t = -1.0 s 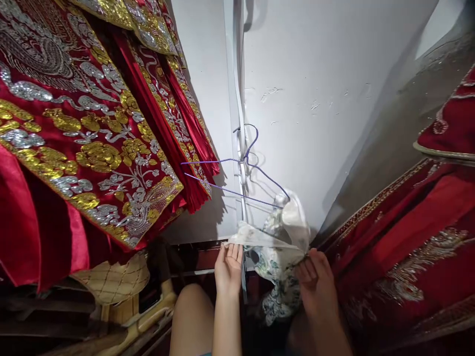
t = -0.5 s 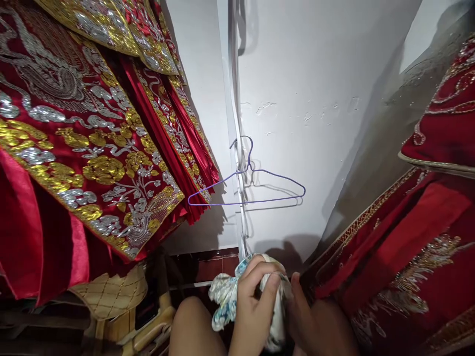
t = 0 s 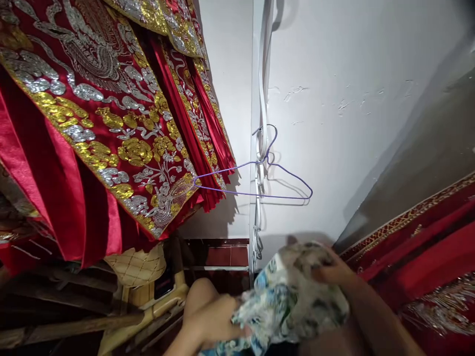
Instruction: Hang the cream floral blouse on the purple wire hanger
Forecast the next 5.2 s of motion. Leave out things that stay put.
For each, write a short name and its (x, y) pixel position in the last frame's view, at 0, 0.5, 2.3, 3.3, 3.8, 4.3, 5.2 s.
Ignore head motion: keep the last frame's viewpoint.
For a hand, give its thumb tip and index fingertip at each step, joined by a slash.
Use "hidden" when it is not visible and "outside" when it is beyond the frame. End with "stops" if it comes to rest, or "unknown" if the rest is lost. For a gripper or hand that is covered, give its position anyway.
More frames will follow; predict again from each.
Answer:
cream floral blouse: (286, 297) (261, 248) (269, 236) (216, 249) (256, 242) (238, 230) (248, 230)
purple wire hanger: (256, 180) (256, 180) (256, 180) (250, 175) (269, 175) (261, 176) (261, 176)
right hand: (303, 269)/(299, 257) (285, 198)/(292, 208) (347, 193)/(338, 194) (302, 350)/(294, 271) (302, 298)/(288, 275) (271, 270)/(273, 286) (272, 272)/(274, 275)

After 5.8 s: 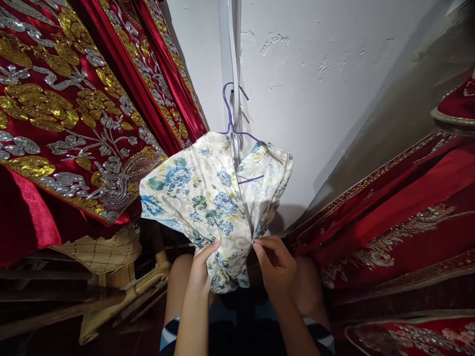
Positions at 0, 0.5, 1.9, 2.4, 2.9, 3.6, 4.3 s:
cream floral blouse: (220, 206) (229, 204) (231, 203) (231, 198) (255, 216) (246, 285) (221, 233)
left hand: (219, 241)/(217, 232) (239, 258)/(236, 253) (229, 143)/(229, 152) unknown
right hand: (256, 245)/(254, 244) (245, 257)/(239, 256) (233, 179)/(227, 183) (229, 213)/(232, 217) (263, 235)/(265, 247) unknown

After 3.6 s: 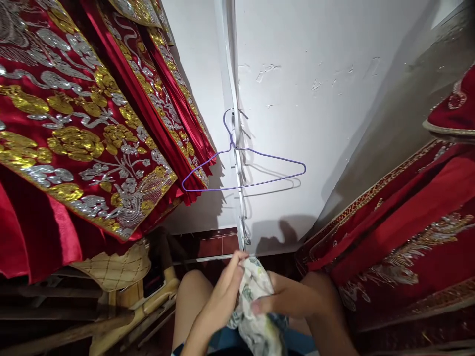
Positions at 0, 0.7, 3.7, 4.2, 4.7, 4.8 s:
cream floral blouse: (256, 302) (228, 246) (242, 232) (197, 289) (250, 220) (244, 215)
purple wire hanger: (241, 168) (241, 168) (184, 190) (196, 242) (270, 156) (263, 147)
left hand: (244, 266)/(254, 266) (177, 251)/(184, 254) (186, 209)/(187, 209) unknown

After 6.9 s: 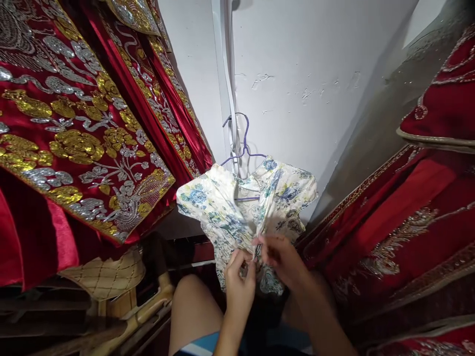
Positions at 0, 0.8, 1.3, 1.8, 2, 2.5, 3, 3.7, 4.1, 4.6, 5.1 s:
cream floral blouse: (246, 218) (249, 214) (241, 210) (245, 223) (255, 250) (258, 309) (266, 289) (238, 239) (248, 242) (265, 230) (256, 229)
purple wire hanger: (245, 168) (245, 168) (245, 168) (245, 168) (245, 168) (245, 168) (245, 168) (245, 168) (256, 174) (246, 161) (237, 174)
left hand: (252, 258)/(251, 270) (248, 192)/(250, 186) (193, 163)/(193, 167) (190, 241)/(189, 244) (208, 239)/(212, 242) (257, 251)/(259, 255) (226, 320)/(227, 326) (189, 207)/(192, 203) (212, 184)/(213, 179) (200, 169)/(205, 173) (183, 188)/(186, 192)
right hand: (256, 235)/(253, 245) (255, 188)/(251, 199) (249, 207)/(249, 218) (246, 249)/(246, 263) (273, 256)/(277, 272) (255, 293)/(243, 303) (273, 246)/(266, 246) (278, 201)/(287, 206) (293, 196)/(301, 168) unknown

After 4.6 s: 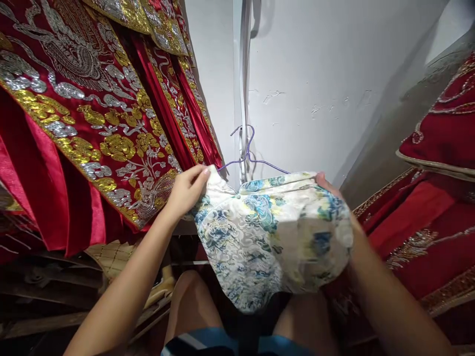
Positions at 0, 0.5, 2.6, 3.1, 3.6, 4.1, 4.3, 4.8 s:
cream floral blouse: (263, 232) (255, 231) (226, 230) (230, 231) (239, 218) (245, 212) (242, 210) (235, 218)
purple wire hanger: (251, 168) (242, 179) stops
left hand: (210, 171)/(214, 175) (194, 187)/(196, 190) unknown

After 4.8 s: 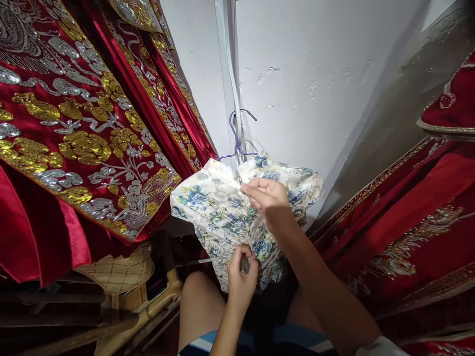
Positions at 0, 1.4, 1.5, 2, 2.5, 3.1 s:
cream floral blouse: (239, 216) (252, 224) (255, 232) (265, 270) (276, 287) (232, 234)
left hand: (252, 257)/(252, 261) (202, 237)/(202, 232) (212, 241)/(211, 240) (258, 255)/(258, 255) (268, 315)/(270, 302) (191, 236)/(192, 241)
right hand: (242, 185)/(248, 196) (262, 247)/(272, 256) (271, 258)/(280, 267) (264, 289)/(258, 256) (284, 282)/(274, 271) (254, 180)/(249, 179)

